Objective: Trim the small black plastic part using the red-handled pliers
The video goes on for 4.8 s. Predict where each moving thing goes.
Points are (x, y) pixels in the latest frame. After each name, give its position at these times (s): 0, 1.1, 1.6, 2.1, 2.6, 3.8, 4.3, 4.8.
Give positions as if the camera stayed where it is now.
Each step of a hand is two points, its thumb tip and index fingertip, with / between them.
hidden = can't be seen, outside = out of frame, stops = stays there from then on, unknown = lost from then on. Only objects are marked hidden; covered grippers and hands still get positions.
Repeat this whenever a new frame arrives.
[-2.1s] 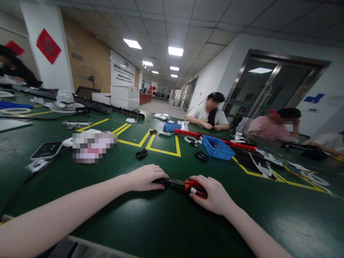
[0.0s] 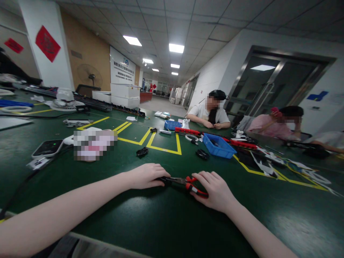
red-handled pliers: (189, 184) (188, 184) (188, 184) (189, 185) (189, 182) (194, 174) (182, 167) (180, 167)
small black plastic part: (162, 181) (162, 181) (162, 181) (163, 180) (164, 180) (164, 177) (159, 169) (161, 171)
left hand: (164, 185)/(170, 179) (167, 178)/(167, 179) (167, 178)/(168, 179) (166, 178)/(168, 179) (165, 185)/(171, 178) (163, 181)/(171, 177) (162, 172)/(166, 162) (162, 175)/(170, 159)
right hand: (193, 191)/(192, 176) (192, 191)/(190, 175) (192, 191)/(189, 175) (193, 192)/(191, 178) (193, 190)/(189, 172) (203, 174)/(192, 168) (182, 165)/(181, 164) (175, 168)/(181, 165)

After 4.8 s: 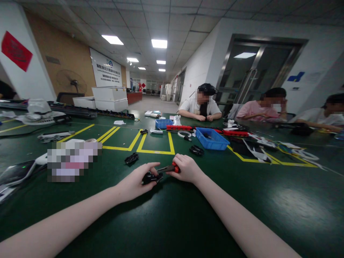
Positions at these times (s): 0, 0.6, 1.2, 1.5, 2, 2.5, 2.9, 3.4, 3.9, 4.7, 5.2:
left hand: (153, 183)/(161, 164) (155, 185)/(161, 166) (156, 185)/(161, 176) (156, 185)/(161, 176) (158, 186)/(161, 176) (156, 188)/(160, 175) (156, 187)/(161, 174) (156, 186)/(163, 171) (158, 188)/(160, 174) (156, 189)/(148, 181) (156, 188)/(156, 178)

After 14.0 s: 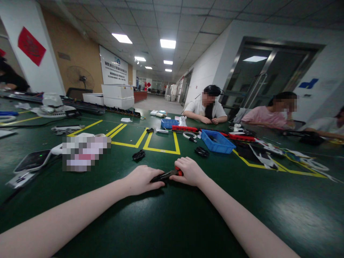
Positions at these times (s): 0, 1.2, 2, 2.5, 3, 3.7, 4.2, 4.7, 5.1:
right hand: (169, 177)/(178, 171) (169, 177)/(178, 172) (169, 177)/(178, 172) (169, 178)/(178, 172) (169, 178)/(178, 171) (170, 172)/(177, 169) (174, 167)/(178, 171) (177, 164)/(180, 168) (177, 164)/(180, 169)

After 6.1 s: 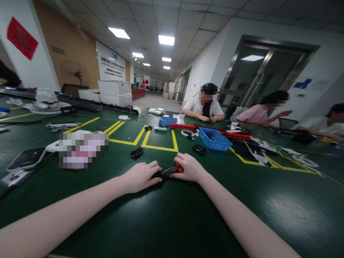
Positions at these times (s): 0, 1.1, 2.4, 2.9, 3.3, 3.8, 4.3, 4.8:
left hand: (161, 178)/(162, 172) (161, 179)/(166, 168) (162, 182)/(167, 170) (162, 181)/(168, 170) (163, 182)/(168, 172) (162, 185)/(168, 173) stops

